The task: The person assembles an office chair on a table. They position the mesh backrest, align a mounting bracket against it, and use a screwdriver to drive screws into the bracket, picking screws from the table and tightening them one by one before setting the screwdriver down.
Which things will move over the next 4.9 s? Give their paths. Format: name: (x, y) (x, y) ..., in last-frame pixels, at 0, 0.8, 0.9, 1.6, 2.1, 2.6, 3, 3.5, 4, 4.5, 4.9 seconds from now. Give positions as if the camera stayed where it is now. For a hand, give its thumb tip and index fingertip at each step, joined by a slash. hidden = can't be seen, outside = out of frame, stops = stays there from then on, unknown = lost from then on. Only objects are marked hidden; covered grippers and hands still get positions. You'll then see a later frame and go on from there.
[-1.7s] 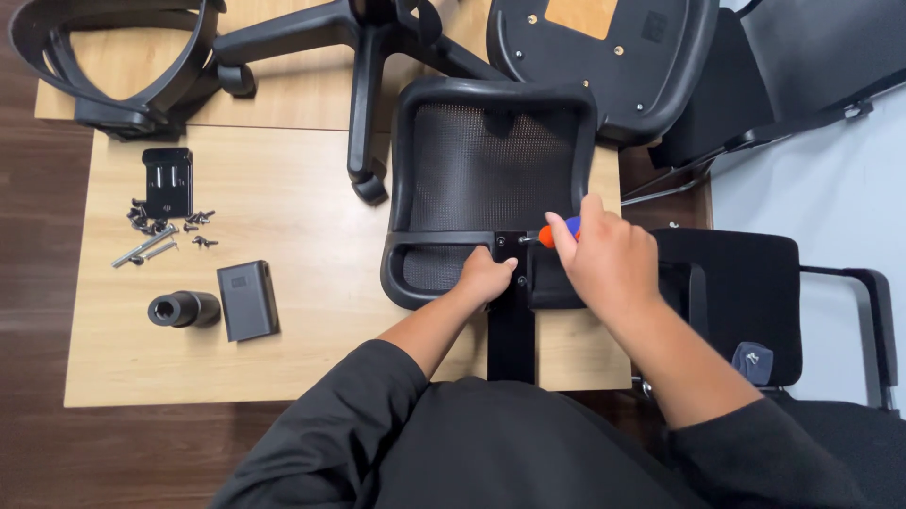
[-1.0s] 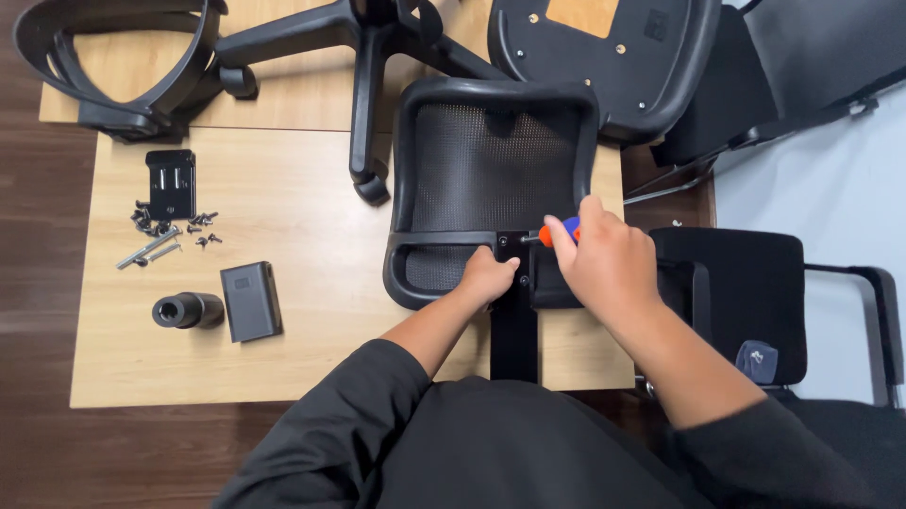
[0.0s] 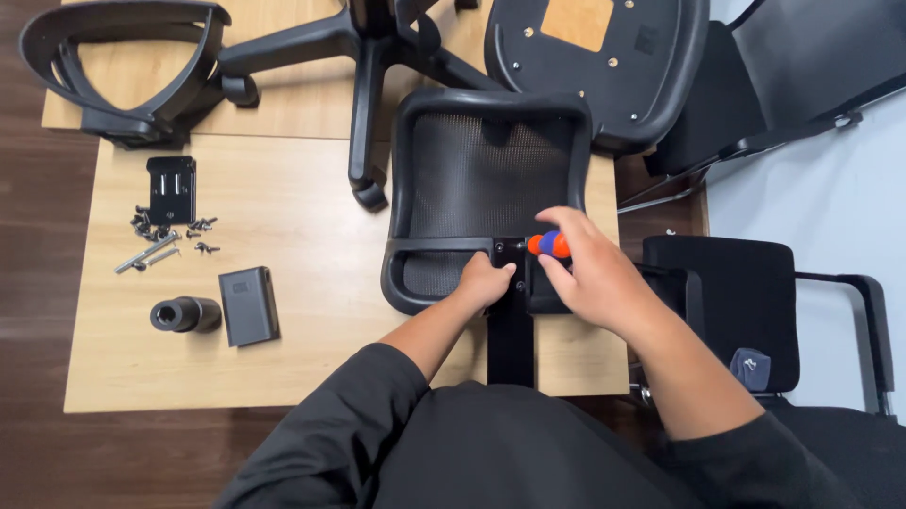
orange and blue screwdriver: (546, 245) (548, 240) (550, 241) (562, 249) (452, 277) (457, 283) (475, 284) (550, 265) (610, 257) (609, 269) (596, 263)
small dark screw: hidden hidden hidden hidden hidden hidden (229, 224) (379, 209) (488, 253) (512, 264) (512, 265)
left hand: (513, 265)/(494, 261) (514, 267)/(497, 263) (515, 267)/(498, 263) (448, 269)/(450, 262) (233, 261)/(230, 252) (217, 265)/(206, 256) (219, 228)/(221, 217) (368, 215)/(387, 201) (486, 247)/(484, 238) (512, 271)/(512, 257) (517, 274)/(511, 260)
right hand: (539, 258)/(543, 218) (528, 243)/(557, 222) (530, 245)/(560, 225) (557, 244)/(571, 227) (456, 279)/(457, 256) (461, 283)/(462, 263) (483, 281)/(483, 262) (570, 258)/(572, 241) (628, 252)/(635, 236) (622, 264)/(628, 248) (602, 263)/(610, 247)

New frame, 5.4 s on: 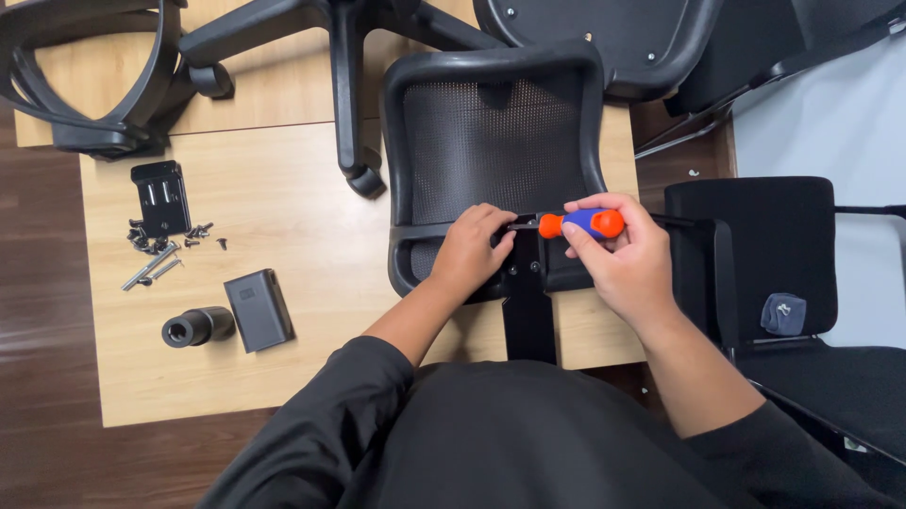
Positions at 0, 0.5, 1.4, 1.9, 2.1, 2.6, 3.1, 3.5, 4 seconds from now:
orange and blue screwdriver: (572, 225) (546, 226) (535, 224) (530, 228) (533, 227) (516, 232) (530, 227) stops
small dark screw: (511, 226) (508, 225) (507, 227) (505, 226) (497, 230) stops
left hand: (512, 234)/(512, 219) (509, 234)/(509, 219) (508, 239)/(512, 221) (507, 238)/(513, 203) (504, 244)/(478, 242) (510, 241)/(513, 252) (511, 236)/(508, 254) (510, 237)/(509, 251) (509, 235)/(509, 247)
right hand: (569, 230)/(578, 206) (550, 243)/(549, 213) (533, 228)/(554, 210) (533, 247)/(531, 214) (527, 233)/(552, 215) (520, 252)/(515, 219) (530, 232)/(559, 218) (517, 237)/(537, 197) (517, 226)/(543, 208)

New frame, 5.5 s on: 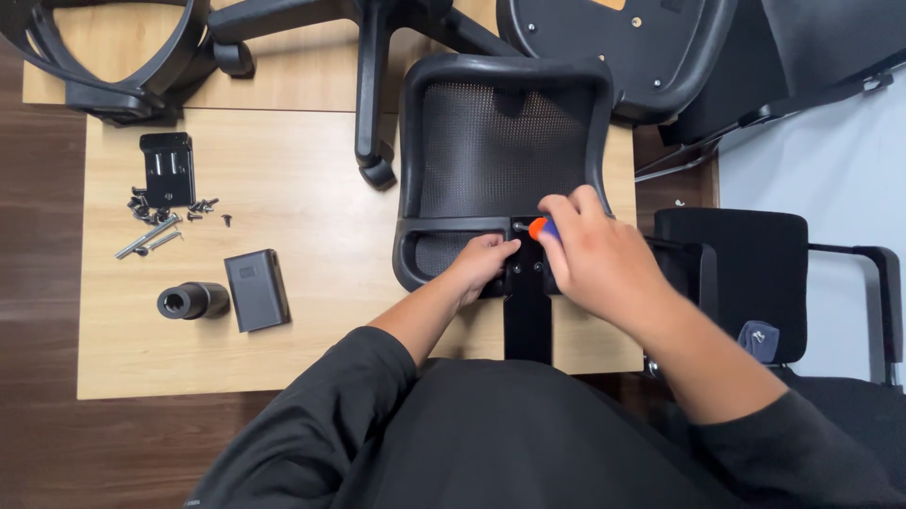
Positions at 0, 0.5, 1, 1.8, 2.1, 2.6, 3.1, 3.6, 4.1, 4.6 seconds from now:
right hand: (544, 241)/(549, 209) (551, 225)/(571, 192) (561, 226)/(573, 199) (546, 242)/(561, 189) (548, 242)/(564, 194) (551, 218)/(576, 218) (547, 249)/(563, 205) (555, 215)/(587, 216) (544, 246)/(563, 207) (548, 231)/(583, 221)

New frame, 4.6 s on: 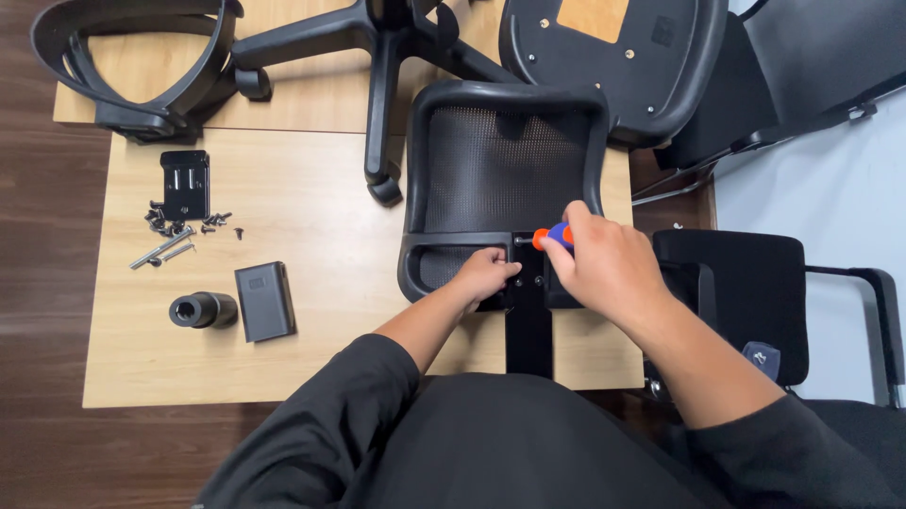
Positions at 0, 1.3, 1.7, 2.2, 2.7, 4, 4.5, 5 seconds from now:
orange and blue screwdriver: (552, 238) (545, 236) (519, 238) (363, 252) (339, 243) (514, 235) (591, 289) (595, 304)
small dark screw: hidden hidden hidden hidden hidden (352, 208) (514, 287) (520, 295)
left hand: (519, 264)/(513, 270) (515, 265)/(505, 274) (442, 241)/(449, 242) (190, 224)/(196, 222) (158, 229)/(153, 219) (348, 213)/(339, 215) (510, 294)/(514, 280) (522, 308)/(521, 291)
right hand: (543, 242)/(576, 233) (535, 224)/(567, 223) (527, 231)/(549, 220) (371, 262)/(369, 237) (345, 254)/(345, 233) (542, 251)/(538, 222) (600, 300)/(604, 279) (605, 317)/(610, 294)

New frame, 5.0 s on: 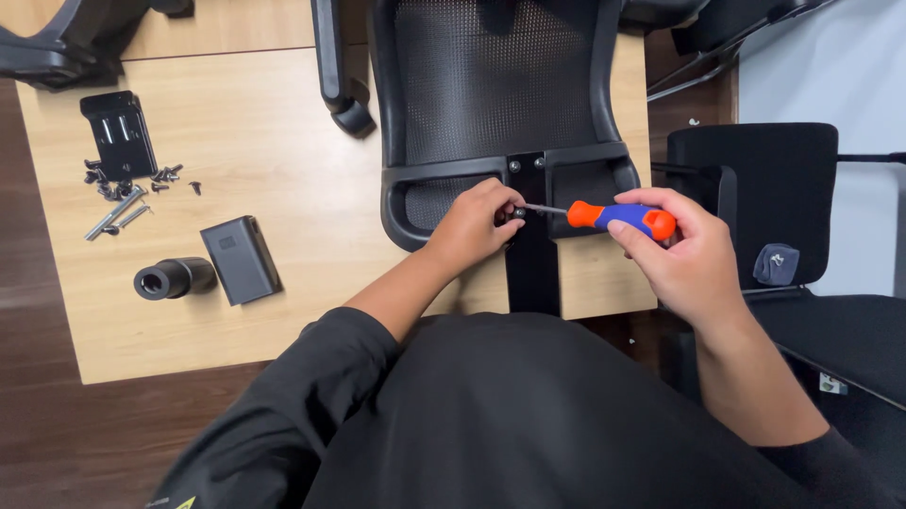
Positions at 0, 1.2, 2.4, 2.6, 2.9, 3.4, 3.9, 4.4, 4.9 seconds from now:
orange and blue screwdriver: (602, 216) (572, 228) (573, 229) (567, 225) (562, 223) (567, 227) (566, 229) (572, 223) (574, 226)
right hand: (613, 230)/(619, 203) (567, 245)/(578, 212) (574, 230)/(598, 210) (563, 248)/(574, 217) (562, 241)/(581, 204) (566, 235)/(586, 214) (567, 245)/(587, 216) (574, 239)/(594, 210) (576, 243)/(597, 214)

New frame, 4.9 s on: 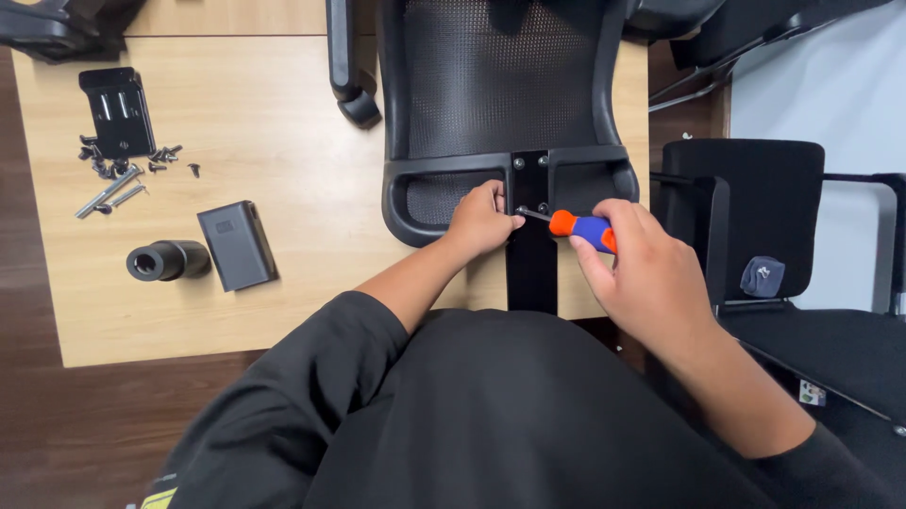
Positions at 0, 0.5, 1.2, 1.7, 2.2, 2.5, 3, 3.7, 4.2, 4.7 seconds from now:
orange and blue screwdriver: (578, 226) (555, 215) (547, 210) (543, 214) (558, 205) stops
left hand: (520, 221)/(509, 204) (519, 223)/(512, 200) (507, 223)/(513, 195) (498, 213)/(505, 188) (491, 207)/(499, 181) (529, 219)/(541, 172) (563, 230)/(568, 195) (559, 225)/(576, 175) (568, 241)/(575, 184) (568, 231)/(577, 162)
right hand: (580, 243)/(600, 215) (552, 225)/(578, 204) (546, 210)/(584, 203) (546, 234)/(555, 179) (552, 199)/(590, 184) (554, 202)/(604, 192) (554, 202)/(615, 201) (552, 228)/(581, 175) (570, 228)/(579, 188) (563, 228)/(584, 192)

